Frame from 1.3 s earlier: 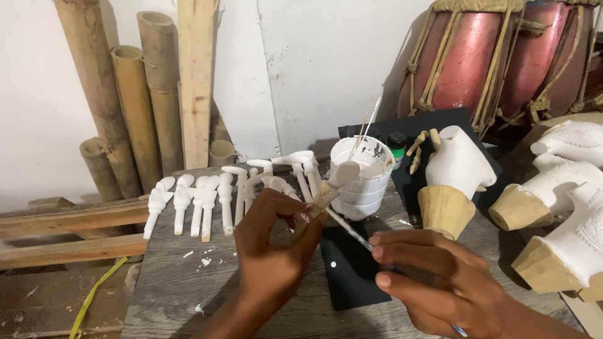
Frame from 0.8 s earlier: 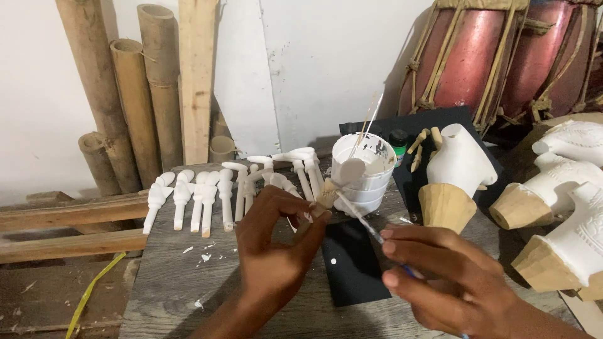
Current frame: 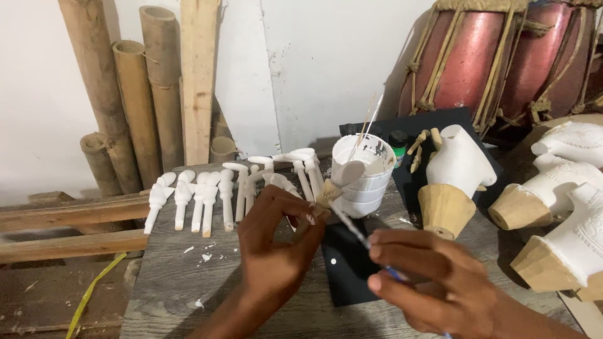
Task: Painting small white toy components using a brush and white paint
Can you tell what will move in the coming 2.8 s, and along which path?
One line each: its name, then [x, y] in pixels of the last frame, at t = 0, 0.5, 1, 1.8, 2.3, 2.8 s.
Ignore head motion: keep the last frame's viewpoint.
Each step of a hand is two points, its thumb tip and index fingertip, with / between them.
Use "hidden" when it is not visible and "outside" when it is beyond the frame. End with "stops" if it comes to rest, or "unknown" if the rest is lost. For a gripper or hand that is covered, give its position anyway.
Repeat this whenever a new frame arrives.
thin blue-handled paintbrush: [384, 264] [379, 261] [399, 242] [401, 240] [398, 238] [386, 246]
left hand: [320, 213]/[309, 228] [320, 211]/[307, 215] [323, 210]/[307, 216] [323, 204]/[314, 206] [335, 214]/[314, 202] [326, 205]/[308, 211]
right hand: [390, 299]/[372, 280] [384, 297]/[364, 277] [398, 273]/[387, 254] [391, 264]/[396, 254] [399, 255]/[386, 246] [383, 267]/[372, 260]

